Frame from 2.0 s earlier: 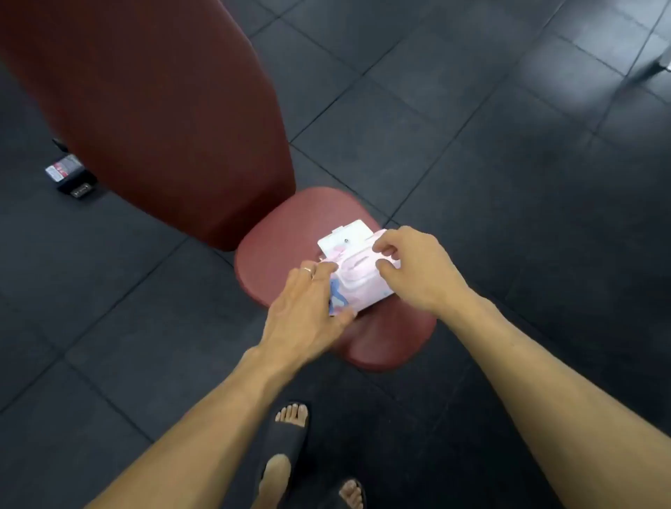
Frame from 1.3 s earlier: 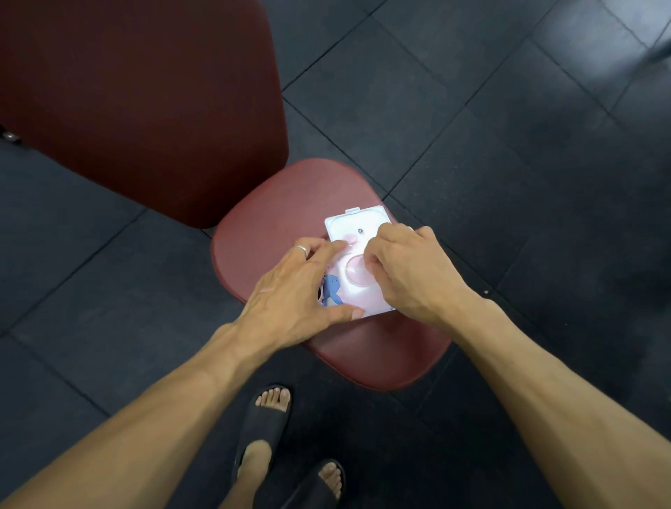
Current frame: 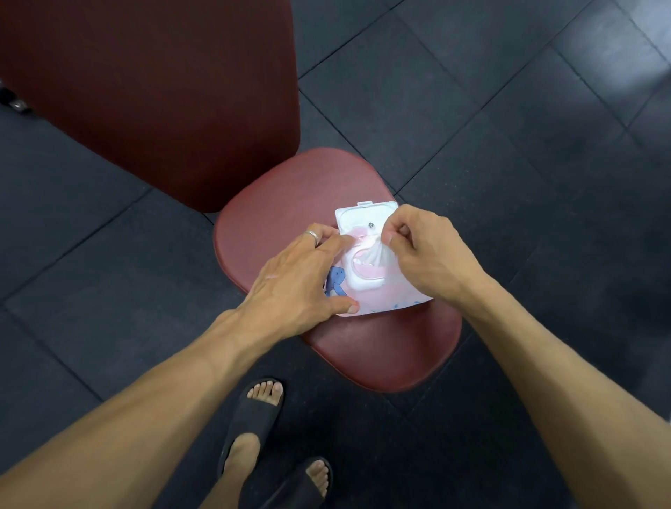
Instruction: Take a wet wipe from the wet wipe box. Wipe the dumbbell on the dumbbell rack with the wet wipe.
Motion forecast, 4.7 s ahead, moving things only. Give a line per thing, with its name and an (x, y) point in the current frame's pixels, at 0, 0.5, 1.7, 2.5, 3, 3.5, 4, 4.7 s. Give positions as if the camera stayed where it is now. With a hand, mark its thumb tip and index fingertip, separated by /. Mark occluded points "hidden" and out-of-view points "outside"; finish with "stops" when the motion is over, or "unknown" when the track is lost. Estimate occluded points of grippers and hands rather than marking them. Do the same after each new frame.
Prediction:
pink wet wipe pack with white lid: (371, 270) (371, 271) (382, 272) (387, 270) (376, 264) (376, 264) (376, 264) hidden
white wet wipe: (377, 252) (376, 259) (385, 241) (417, 206) (526, 212) (625, 395) outside hidden
left hand: (361, 304)/(354, 231) (360, 305)/(355, 231) (365, 310)/(368, 230) (371, 297)/(364, 230) (496, 207)/(475, 209) (659, 311)/outside outside unknown
right hand: (392, 232)/(384, 240) (376, 256)/(378, 260) (386, 226)/(403, 227) (443, 176)/(434, 180) (501, 177)/(508, 177) outside/(651, 336) outside unknown

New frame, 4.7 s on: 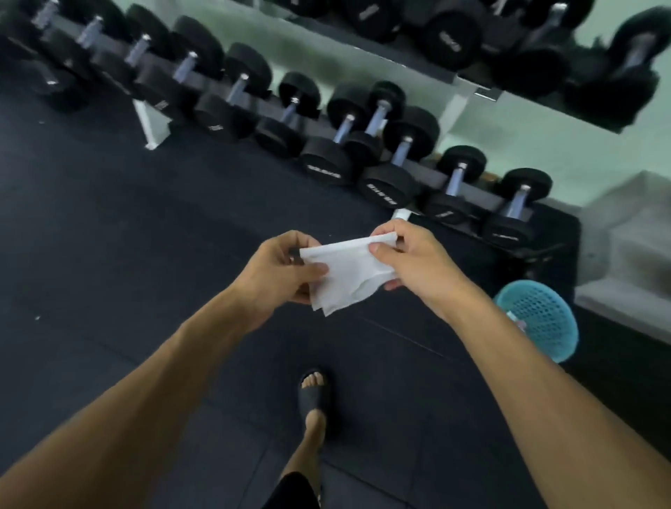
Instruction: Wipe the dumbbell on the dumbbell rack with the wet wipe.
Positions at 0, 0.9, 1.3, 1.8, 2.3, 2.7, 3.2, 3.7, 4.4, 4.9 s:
white wet wipe: (348, 271) (644, 118) (669, 80) (669, 69) (641, 52) (645, 51) (643, 47) (630, 74) (634, 73) (628, 73)
left hand: (323, 269)/(320, 262) (644, 114)/(647, 122) outside (655, 69)/(618, 64) (670, 70)/(613, 63) (663, 78)/(602, 63) (663, 68)/(593, 64) (662, 71)/(594, 66) (663, 85)/(602, 67) (651, 76)/(594, 61)
right hand: (371, 248)/(367, 248) (650, 132)/(637, 123) (669, 84)/outside outside (646, 48)/(643, 47) (649, 46)/(647, 45) (647, 43)/(642, 44) (632, 72)/(631, 69) (631, 78)/(639, 73) (627, 73)/(627, 69)

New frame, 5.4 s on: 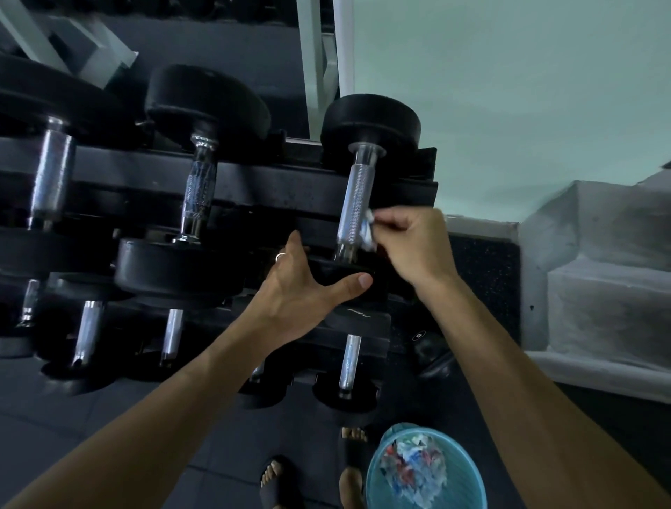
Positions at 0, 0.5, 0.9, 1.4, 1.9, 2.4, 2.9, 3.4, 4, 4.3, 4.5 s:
white wet wipe: (367, 230) (373, 213) (369, 211) (369, 215) (350, 208) (351, 238) (359, 165) (354, 237) (405, 242) (368, 223) (329, 212)
left hand: (372, 276)/(298, 224) (374, 276)/(300, 225) (377, 278)/(299, 224) (378, 279)/(299, 225) (380, 278)/(300, 225) (388, 283)/(304, 225) (385, 295)/(318, 227) (381, 298)/(318, 229) (370, 256)/(327, 213) (356, 218)/(356, 223) (323, 204)/(333, 207)
right hand: (368, 227)/(361, 213) (374, 217)/(363, 202) (376, 229)/(353, 206) (427, 159)/(357, 199) (432, 154)/(344, 206) (423, 163)/(343, 232) (450, 140)/(359, 170) (414, 166)/(349, 238) (421, 255)/(404, 232) (380, 223)/(377, 203) (338, 230)/(328, 216)

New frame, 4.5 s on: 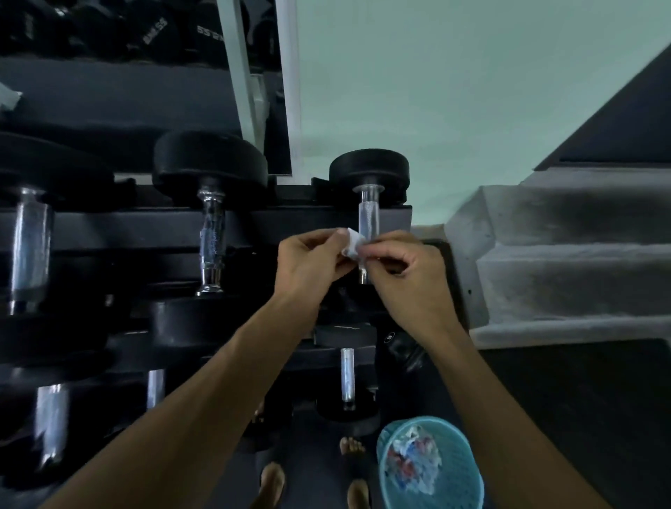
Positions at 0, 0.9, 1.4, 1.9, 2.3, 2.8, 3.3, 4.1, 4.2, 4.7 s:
white wet wipe: (353, 244) (355, 209) (357, 206) (359, 240) (358, 252) (360, 267) (361, 244) (365, 250) (370, 245) (372, 212)
left hand: (347, 237)/(353, 238) (355, 212)/(355, 204) (358, 212)/(358, 204) (358, 247)/(360, 235) (360, 260)/(356, 251) (359, 275)/(357, 266) (366, 247)/(363, 237) (363, 256)/(373, 243) (364, 245)/(373, 232) (362, 211)/(372, 204)
right hand: (364, 256)/(356, 246) (382, 281)/(389, 264) (379, 278)/(392, 262) (380, 280)/(393, 264) stops

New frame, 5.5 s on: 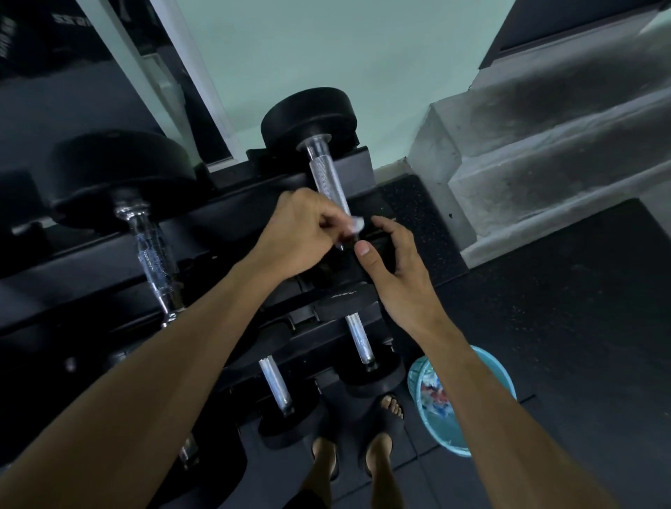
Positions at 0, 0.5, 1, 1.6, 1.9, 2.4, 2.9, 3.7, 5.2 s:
white wet wipe: (354, 225) (327, 168) (342, 181) (335, 171) (357, 231) (351, 219) (335, 235) (162, 328) (158, 231)
left hand: (349, 224)/(354, 217) (320, 169)/(327, 168) (334, 172)/(339, 173) (320, 170)/(333, 167) (352, 224)/(359, 226) (346, 204)/(355, 208) (331, 235)/(340, 235) (153, 323)/(159, 321) (181, 330)/(137, 302)
right hand: (359, 244)/(370, 216) (343, 268)/(375, 212) (348, 264)/(373, 213) (344, 272)/(372, 215) (345, 273)/(376, 217) (349, 272)/(380, 216) (353, 271)/(377, 215) (168, 325)/(152, 311) (157, 225)/(149, 224)

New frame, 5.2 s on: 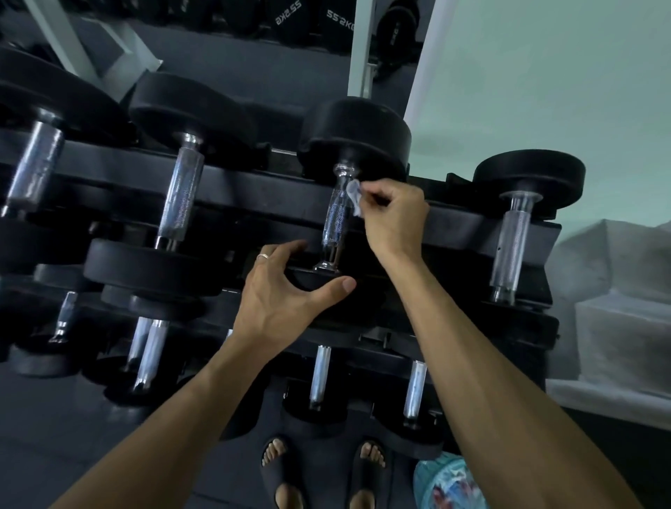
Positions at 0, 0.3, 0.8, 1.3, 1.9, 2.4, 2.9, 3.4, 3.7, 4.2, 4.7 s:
white wet wipe: (354, 196) (349, 199) (345, 221) (347, 241) (346, 239) (348, 236) (356, 199) (350, 224) (330, 234) (354, 201) (325, 216)
right hand: (356, 192)/(353, 188) (355, 192)/(348, 189) (348, 215)/(345, 212) (345, 252)/(344, 249) (345, 242)/(345, 236) (345, 242)/(343, 228) (356, 199)/(351, 185) (388, 201)/(342, 219) (384, 190)/(324, 230) (412, 173)/(343, 196) (396, 178)/(321, 218)

